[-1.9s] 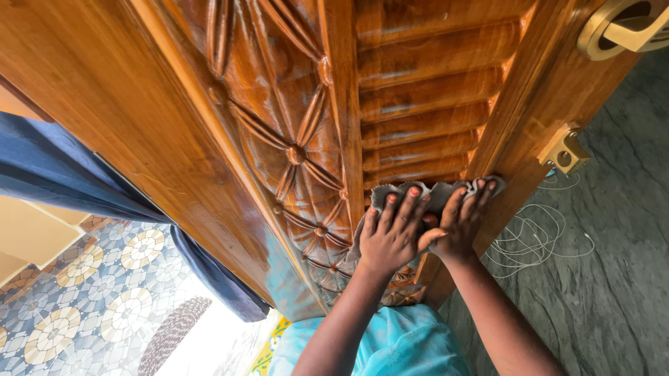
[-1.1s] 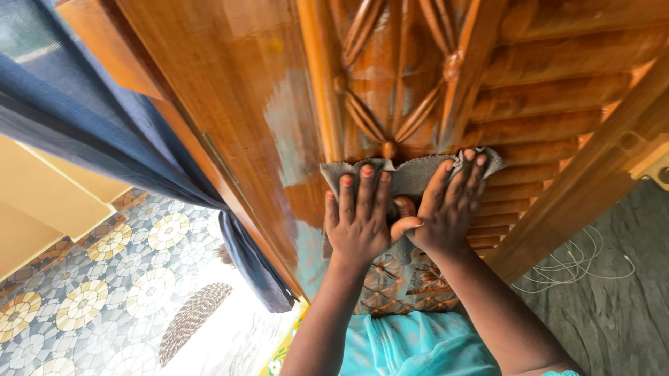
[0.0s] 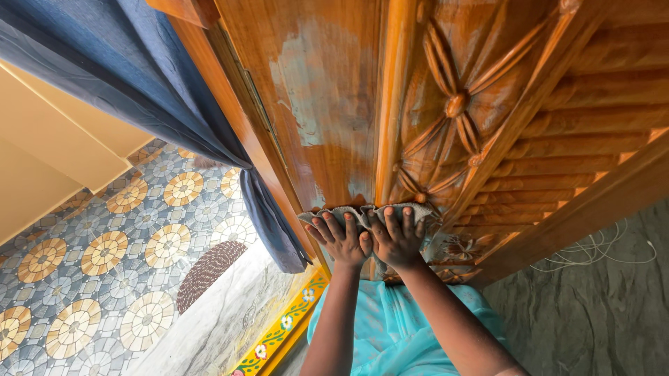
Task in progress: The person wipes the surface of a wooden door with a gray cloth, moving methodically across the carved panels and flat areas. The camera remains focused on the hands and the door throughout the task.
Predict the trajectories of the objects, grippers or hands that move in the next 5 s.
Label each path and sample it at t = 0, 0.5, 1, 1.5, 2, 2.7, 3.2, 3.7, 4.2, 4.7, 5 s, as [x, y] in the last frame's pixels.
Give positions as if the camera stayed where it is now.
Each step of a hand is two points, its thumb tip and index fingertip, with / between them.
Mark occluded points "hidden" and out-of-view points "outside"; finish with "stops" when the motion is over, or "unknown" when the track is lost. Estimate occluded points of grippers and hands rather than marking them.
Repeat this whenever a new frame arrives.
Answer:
gray cloth: [366, 219] [379, 229] [454, 215] [565, 219] [585, 231] [490, 234] [383, 235] [354, 239] [408, 240] [510, 240] [563, 249]
left hand: [364, 234]/[346, 212] [386, 241]/[364, 217] [458, 236]/[441, 206] [562, 243]/[560, 210] [582, 255]/[590, 228] [481, 254]/[478, 226] [374, 246]/[366, 226] [347, 247]/[329, 232] [407, 255]/[395, 233] [492, 260]/[510, 242] [529, 266]/[561, 251]
right hand: [368, 232]/[370, 207] [384, 233]/[387, 215] [450, 224]/[473, 200] [559, 233]/[610, 202] [585, 231]/[621, 212] [476, 241]/[513, 222] [384, 250]/[401, 233] [362, 254]/[362, 237] [413, 251]/[423, 234] [514, 247]/[528, 230] [570, 250]/[585, 233]

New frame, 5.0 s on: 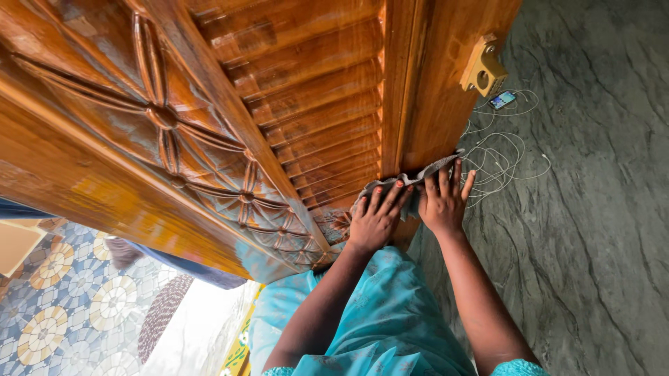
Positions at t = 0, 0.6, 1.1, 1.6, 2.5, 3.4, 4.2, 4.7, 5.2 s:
gray cloth: [413, 186] [371, 197] [288, 227] [238, 247] [302, 225] [402, 194] [393, 207] [389, 209] [386, 202]
left hand: [393, 210]/[407, 189] [357, 216]/[365, 198] [285, 238]/[276, 227] [235, 251]/[211, 241] [299, 237]/[283, 227] [379, 214]/[391, 190] [372, 237]/[383, 216] [369, 236]/[379, 213] [371, 227]/[378, 207]
right hand: [421, 185]/[427, 167] [378, 205]/[379, 186] [299, 241]/[295, 222] [256, 263]/[244, 245] [321, 231]/[318, 215] [408, 191]/[429, 184] [400, 213]/[406, 202] [392, 214]/[403, 206] [391, 198]/[409, 190]

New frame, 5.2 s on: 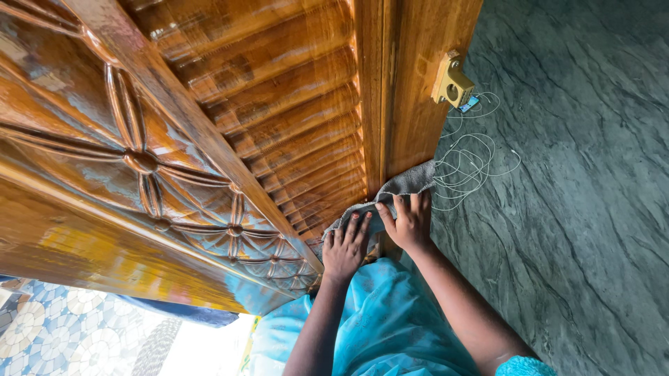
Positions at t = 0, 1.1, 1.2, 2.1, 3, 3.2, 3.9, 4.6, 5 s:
gray cloth: [374, 209] [371, 214] [369, 215] [289, 254] [218, 273] [205, 269] [220, 275] [263, 282] [282, 263]
left hand: [362, 236]/[367, 215] [361, 246]/[362, 223] [359, 246]/[358, 225] [284, 274]/[270, 265] [208, 288]/[182, 286] [203, 280]/[169, 276] [237, 279]/[208, 270] [263, 290]/[252, 287] [282, 276]/[274, 262]
right hand: [379, 204]/[394, 194] [373, 218]/[386, 201] [371, 219]/[385, 200] [291, 268]/[295, 251] [229, 293]/[228, 276] [209, 285]/[213, 268] [220, 288]/[204, 271] [272, 288]/[264, 281] [292, 271]/[290, 251]

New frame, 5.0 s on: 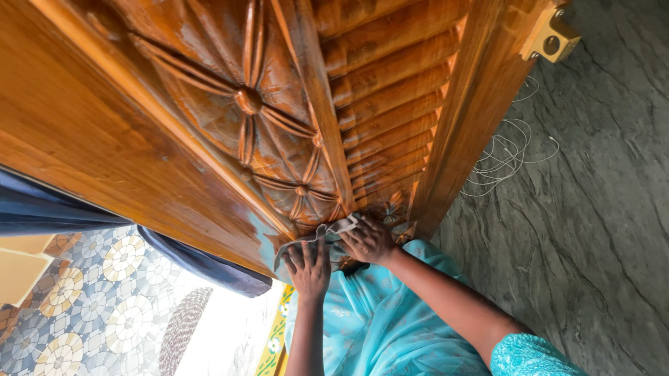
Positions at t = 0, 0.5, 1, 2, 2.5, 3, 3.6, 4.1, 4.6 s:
gray cloth: [328, 238] [379, 217] [426, 195] [430, 210] [439, 191] [443, 185] [432, 207] [406, 213] [363, 227]
left hand: [326, 251]/[320, 236] [370, 232]/[371, 213] [410, 216]/[426, 192] [421, 231]/[428, 211] [423, 210]/[438, 189] [429, 204]/[442, 183] [415, 228]/[424, 208] [391, 234]/[396, 214] [352, 249]/[347, 232]
right hand: [339, 246]/[338, 226] [382, 222]/[390, 200] [429, 204]/[445, 180] [438, 211]/[440, 200] [447, 193]/[449, 172] [451, 189]/[452, 172] [437, 210]/[440, 195] [409, 220]/[420, 201] [365, 247]/[362, 227]

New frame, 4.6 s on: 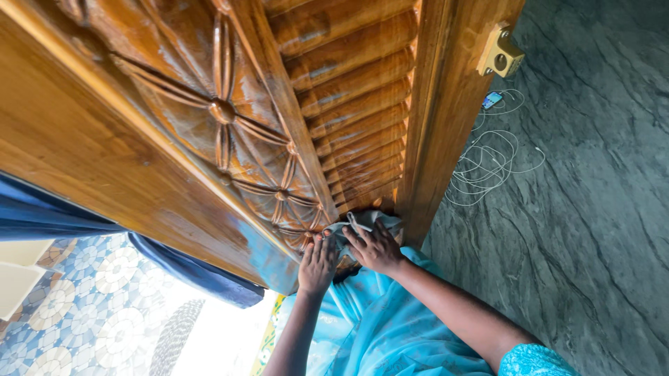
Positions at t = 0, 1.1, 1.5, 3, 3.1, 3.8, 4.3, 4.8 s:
gray cloth: [346, 229] [310, 243] [279, 250] [296, 266] [293, 267] [246, 222] [268, 246] [281, 258]
left hand: [336, 250]/[331, 234] [311, 266]/[287, 248] [269, 260]/[236, 257] [289, 275]/[280, 265] [290, 272]/[279, 264] [250, 232]/[219, 219] [269, 253]/[246, 246] [278, 266]/[258, 259]
right hand: [349, 249]/[344, 228] [320, 261]/[311, 240] [295, 260]/[281, 244] [311, 271]/[294, 269] [308, 271]/[292, 266] [257, 236]/[250, 216] [275, 251]/[267, 240] [297, 262]/[283, 251]

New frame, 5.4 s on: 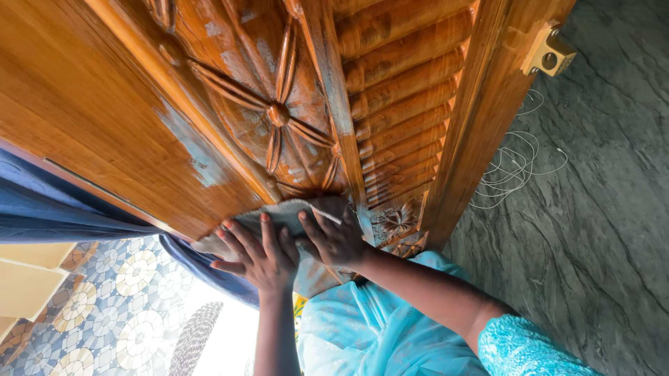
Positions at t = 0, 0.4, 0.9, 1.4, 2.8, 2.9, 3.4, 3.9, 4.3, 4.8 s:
gray cloth: [287, 225] [245, 176] [224, 146] [243, 167] [328, 255] [326, 254] [318, 228] [328, 159] [395, 107] [469, 114]
left hand: [284, 230]/[259, 213] [239, 192]/[207, 164] [229, 178]/[174, 141] [250, 188]/[208, 166] [326, 257]/[310, 246] [326, 257]/[311, 246] [318, 234]/[301, 219] [329, 173]/[307, 144] [397, 132]/[372, 96] [463, 129]/[461, 96]
right hand: [300, 245]/[303, 214] [265, 200]/[264, 153] [251, 172]/[249, 124] [264, 191]/[265, 150] [336, 254]/[330, 242] [338, 253]/[331, 241] [328, 234]/[331, 210] [340, 178]/[355, 130] [407, 132]/[428, 74] [476, 126]/[504, 79]

